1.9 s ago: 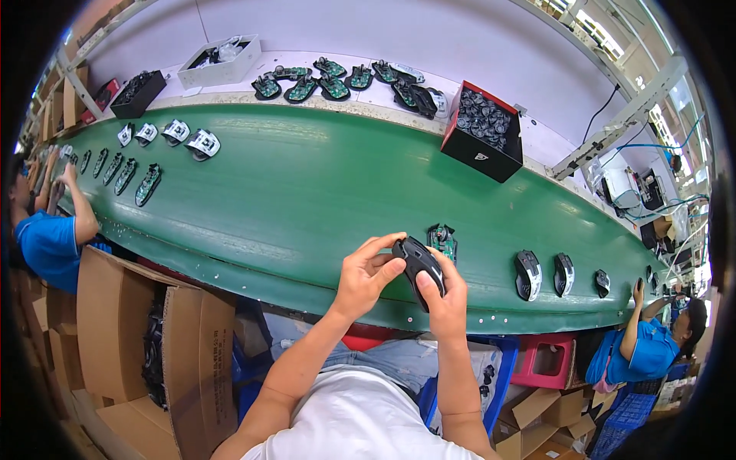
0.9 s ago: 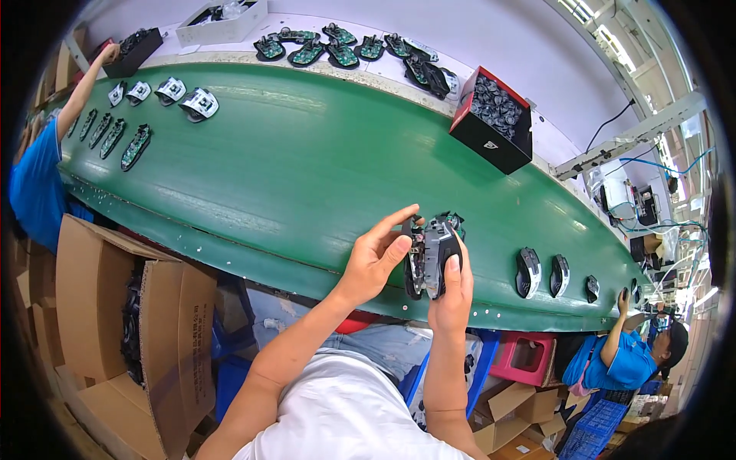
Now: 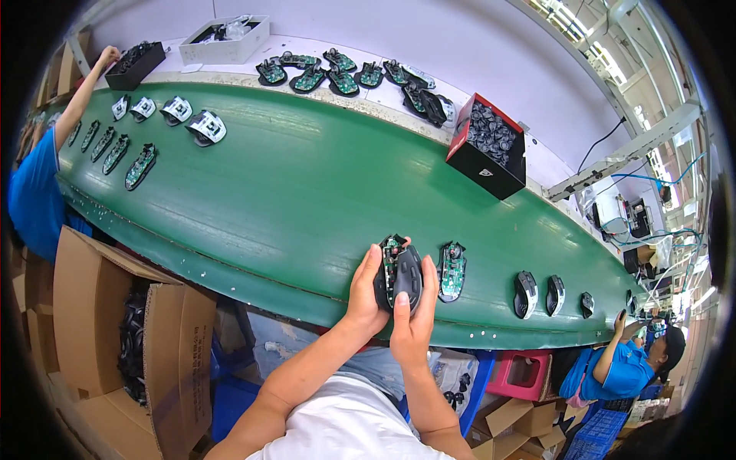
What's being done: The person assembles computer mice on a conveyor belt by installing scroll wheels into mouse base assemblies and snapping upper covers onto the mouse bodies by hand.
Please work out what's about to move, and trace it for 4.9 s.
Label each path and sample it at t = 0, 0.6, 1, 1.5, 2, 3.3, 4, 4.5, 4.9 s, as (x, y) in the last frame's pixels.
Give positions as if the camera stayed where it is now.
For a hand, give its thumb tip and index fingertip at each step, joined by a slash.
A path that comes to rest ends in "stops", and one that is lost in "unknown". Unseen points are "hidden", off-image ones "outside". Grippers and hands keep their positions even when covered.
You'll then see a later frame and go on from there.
black and silver mouse upper cover: (407, 279) (405, 290) (378, 294) (355, 295) (373, 295) (380, 380) (381, 383) (381, 390) (383, 394)
black mouse base with green circuit board: (389, 271) (387, 276) (371, 272) (349, 272) (367, 272) (383, 355) (386, 355) (388, 360) (388, 364)
small black scroll wheel: hidden hidden hidden hidden (501, 151) (406, 341) (406, 351) (401, 357) (398, 364)
left hand: (370, 246)/(401, 241) (379, 262)/(400, 245) (354, 256)/(388, 243) (333, 261)/(364, 250) (348, 262)/(378, 250) (374, 343)/(401, 335) (380, 352)/(403, 334) (383, 356)/(403, 342) (386, 362)/(401, 337)
right hand: (403, 294)/(428, 261) (392, 307)/(409, 285) (457, 259)/(465, 242) (472, 156)/(484, 152) (494, 144)/(500, 144) (410, 338)/(399, 327) (404, 363)/(410, 343) (404, 369)/(407, 351) (401, 373)/(402, 354)

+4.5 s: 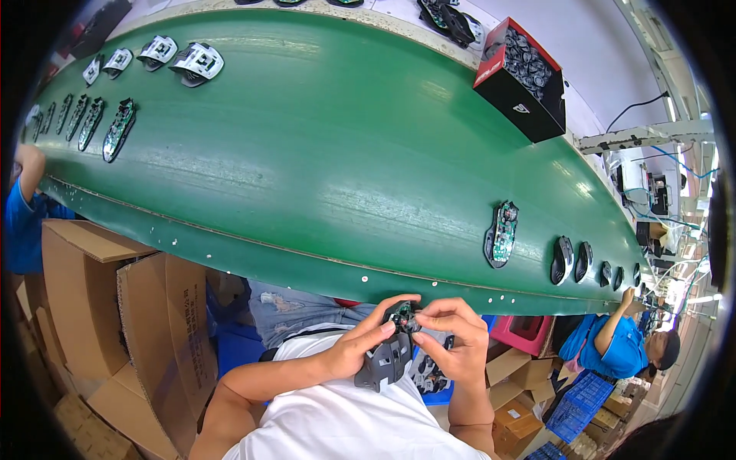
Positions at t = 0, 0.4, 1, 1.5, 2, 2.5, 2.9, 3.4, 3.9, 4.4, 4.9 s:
black and silver mouse upper cover: (388, 359) (389, 366) (380, 334) (445, 313) (447, 298) (455, 309) (456, 308) (452, 307) (438, 293) (418, 289) (421, 323)
black mouse base with green circuit board: (397, 324) (397, 332) (385, 290) (398, 299) (412, 296) (414, 312) (418, 313) (415, 314) (410, 285) (398, 300) hidden
small black scroll wheel: (412, 323) (408, 331) (381, 279) (394, 274) (391, 282) (396, 311) (402, 313) (401, 316) hidden hidden hidden
left hand: (391, 322)/(414, 302) (395, 332)/(412, 298) (361, 285)/(398, 249) (372, 284)/(392, 238) (414, 296)/(406, 248) (426, 330)/(410, 271) (432, 329)/(420, 282) (428, 323)/(412, 282) (389, 270)/(424, 230) (432, 322)/(425, 242) (421, 359)/(415, 301)
right hand: (414, 336)/(419, 318) (410, 340)/(413, 321) (355, 369)/(381, 338) (411, 350)/(462, 314) (423, 336)/(462, 294) (429, 351)/(474, 307) (440, 351)/(476, 305) (435, 348)/(471, 306) (421, 325)/(461, 286) (411, 328)/(464, 270) (437, 353)/(445, 291)

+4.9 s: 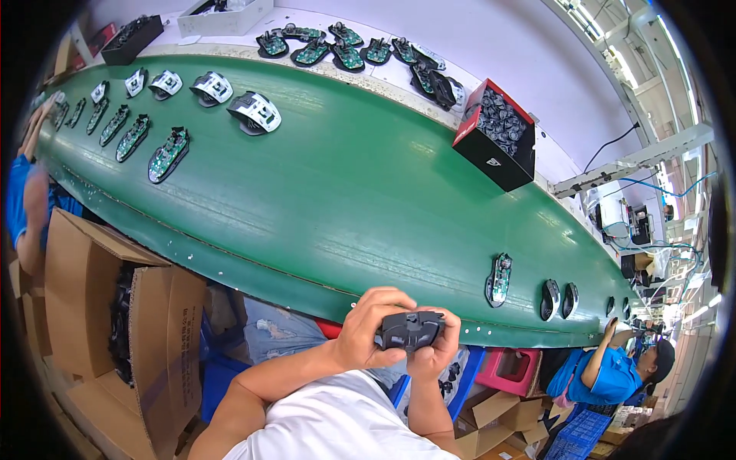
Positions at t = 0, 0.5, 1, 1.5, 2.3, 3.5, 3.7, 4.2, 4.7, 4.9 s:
black and silver mouse upper cover: (411, 330) (414, 342) (413, 347) (386, 319) (377, 332) (423, 343) (423, 345) (427, 363) (421, 353) (414, 360)
left hand: (411, 359)/(404, 310) (403, 365)/(411, 317) (399, 363)/(412, 328) (342, 268)/(380, 287) (326, 290)/(371, 307) (427, 371)/(429, 309) (423, 368)/(439, 313) (430, 388)/(443, 338) (425, 381)/(436, 325) (408, 386)/(427, 334)
right hand: (426, 355)/(431, 310) (414, 366)/(436, 325) (402, 367)/(425, 330) (355, 351)/(402, 314) (348, 352)/(392, 326) (450, 334)/(419, 316) (457, 328)/(423, 310) (470, 338)/(428, 334) (449, 326)/(425, 326) (412, 377)/(419, 335)

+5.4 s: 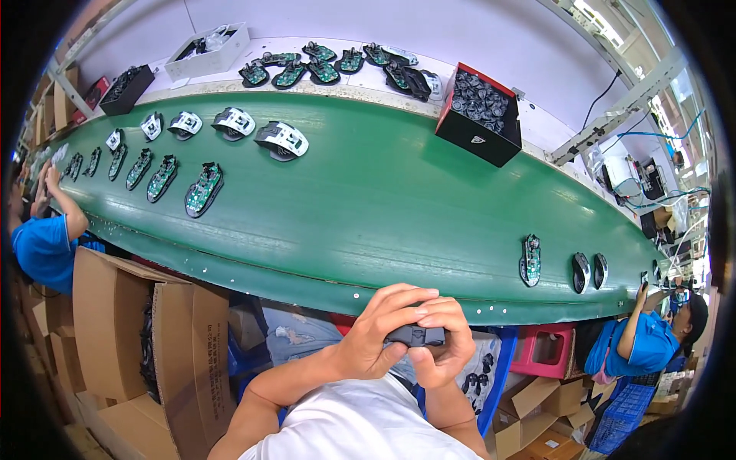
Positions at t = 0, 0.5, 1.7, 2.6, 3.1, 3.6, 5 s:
black and silver mouse upper cover: (416, 335) (434, 307) (447, 345) (440, 325) (421, 344) (416, 253) (440, 282)
black mouse base with green circuit board: hidden (434, 322) (447, 359) (442, 342) hidden hidden hidden
left hand: (408, 353)/(424, 310) (430, 341)/(416, 289) (427, 364)/(441, 332) (423, 364)/(423, 307) (411, 376)/(409, 323) (396, 213)/(430, 208) (426, 264)/(445, 233)
right hand: (403, 347)/(421, 319) (476, 306)/(455, 283) (466, 372)/(475, 321) (467, 336)/(466, 294) (421, 370)/(445, 318) (409, 245)/(432, 196) (473, 259)/(452, 231)

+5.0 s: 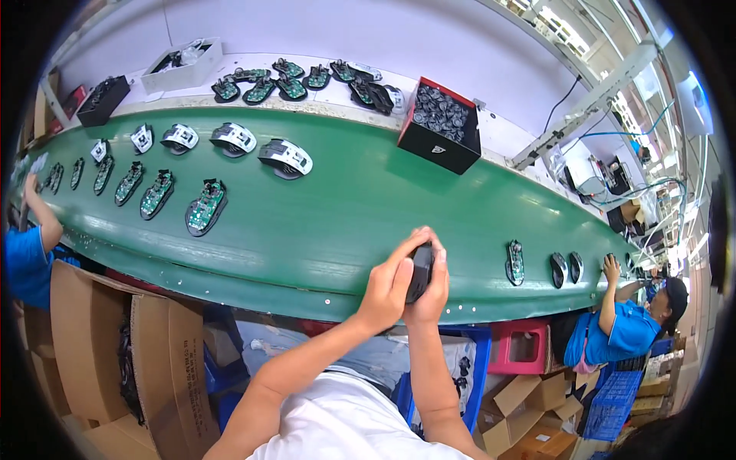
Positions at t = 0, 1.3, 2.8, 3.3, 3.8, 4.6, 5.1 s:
black and silver mouse upper cover: (419, 273) (325, 282) (451, 229) (477, 241) stops
black mouse base with green circuit board: (514, 263) (514, 263) (514, 263) (518, 258) (405, 224) (378, 219) (378, 219)
left hand: (406, 257)/(419, 232) (294, 249)/(341, 271) (352, 286)/(347, 252) outside unknown
right hand: (444, 253)/(424, 231) (328, 307)/(347, 269) (435, 243)/(454, 216) (506, 262)/(522, 248) (399, 238)/(421, 210) (411, 122)/(420, 121) (420, 118)/(424, 109)

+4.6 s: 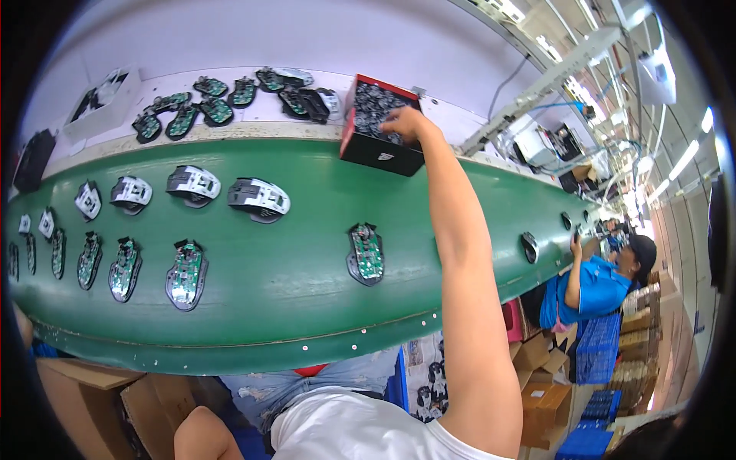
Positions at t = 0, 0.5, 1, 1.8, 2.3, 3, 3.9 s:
black and silver mouse upper cover: (259, 199) (259, 199) (259, 199) (404, 227) (380, 249) (390, 258) (390, 257)
small black scroll wheel: hidden (391, 122) (307, 298) hidden hidden hidden hidden
right hand: (372, 127)/(379, 123) (388, 130)/(390, 119) (307, 312)/(312, 290) (388, 231)/(398, 205) (372, 254)/(387, 227) (391, 261)/(383, 236) (389, 267)/(386, 247)

